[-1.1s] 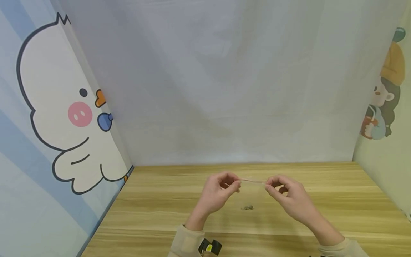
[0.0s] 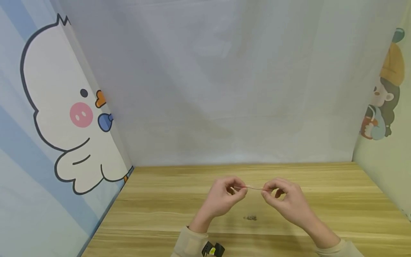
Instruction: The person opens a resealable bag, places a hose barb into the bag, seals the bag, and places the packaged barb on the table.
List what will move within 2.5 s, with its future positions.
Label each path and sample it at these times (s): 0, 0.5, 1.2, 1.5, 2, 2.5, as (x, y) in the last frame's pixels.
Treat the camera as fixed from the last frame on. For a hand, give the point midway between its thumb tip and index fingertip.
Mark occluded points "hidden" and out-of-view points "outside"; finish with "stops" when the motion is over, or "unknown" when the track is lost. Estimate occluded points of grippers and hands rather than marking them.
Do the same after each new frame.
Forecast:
clear resealable bag with small metal parts: (252, 204) (253, 207) (255, 207) (254, 208) (256, 213) (259, 214)
left hand: (243, 186) (247, 190) (249, 191) (245, 189) (239, 195) (242, 192)
right hand: (255, 189) (253, 192) (253, 193) (257, 193) (265, 200) (266, 194)

